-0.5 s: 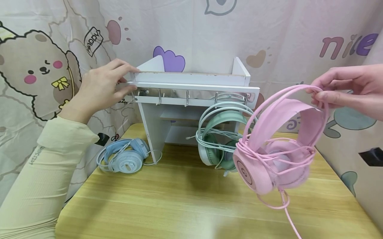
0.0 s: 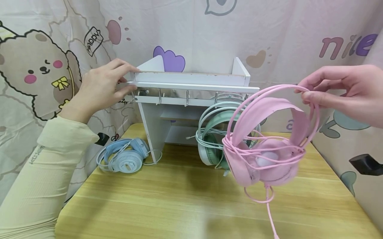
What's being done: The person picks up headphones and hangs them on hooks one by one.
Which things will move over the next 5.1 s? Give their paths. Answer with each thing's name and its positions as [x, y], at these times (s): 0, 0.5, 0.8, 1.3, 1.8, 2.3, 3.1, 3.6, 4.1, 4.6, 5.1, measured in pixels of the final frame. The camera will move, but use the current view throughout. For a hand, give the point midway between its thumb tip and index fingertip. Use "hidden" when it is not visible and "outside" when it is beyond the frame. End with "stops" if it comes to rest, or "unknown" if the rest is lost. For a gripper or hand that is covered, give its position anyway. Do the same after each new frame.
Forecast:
pink headphones: [264, 144] [251, 143] [238, 143] [222, 143] [208, 143] [194, 142] [173, 138] [168, 136] stops

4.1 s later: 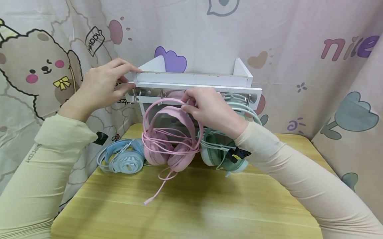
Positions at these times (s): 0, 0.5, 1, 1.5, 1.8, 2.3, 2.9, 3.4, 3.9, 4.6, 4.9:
left hand: [130, 77] [131, 77] [131, 76] [131, 76] [131, 76] [131, 76] [131, 76] [132, 76] [130, 77] [128, 83] [125, 85]
right hand: [178, 106] [174, 105] [173, 104] [175, 103] [175, 103] [179, 109] [187, 106] [197, 100] [208, 94] [227, 85] [236, 83]

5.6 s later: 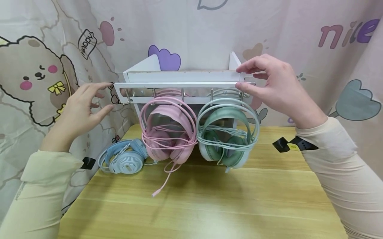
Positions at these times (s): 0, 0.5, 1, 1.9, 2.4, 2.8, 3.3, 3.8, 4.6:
left hand: [105, 95] [102, 109] [101, 123] [100, 138] [98, 148] [98, 155] [95, 159] [94, 167] [95, 156]

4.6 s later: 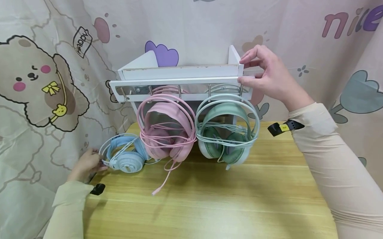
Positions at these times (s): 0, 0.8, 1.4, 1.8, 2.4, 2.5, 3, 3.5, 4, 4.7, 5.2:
light blue headphones: [124, 153] [123, 149] [121, 149] [121, 148] [123, 148] [122, 147] [119, 145] [117, 144] [114, 147] [109, 147] [108, 142]
left hand: [94, 156] [91, 143] [88, 142] [90, 140] [95, 136] [95, 135] [89, 132] [86, 130] [81, 130] [74, 127] [71, 122]

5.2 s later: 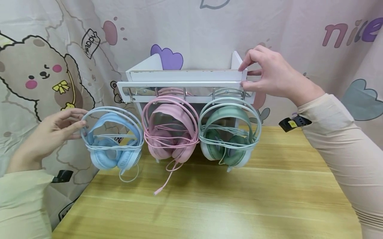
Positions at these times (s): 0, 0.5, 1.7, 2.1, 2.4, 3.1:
light blue headphones: [113, 140] [113, 136] [115, 129] [121, 130] stops
left hand: [79, 120] [78, 114] [84, 104] [93, 106] [94, 104] [98, 103]

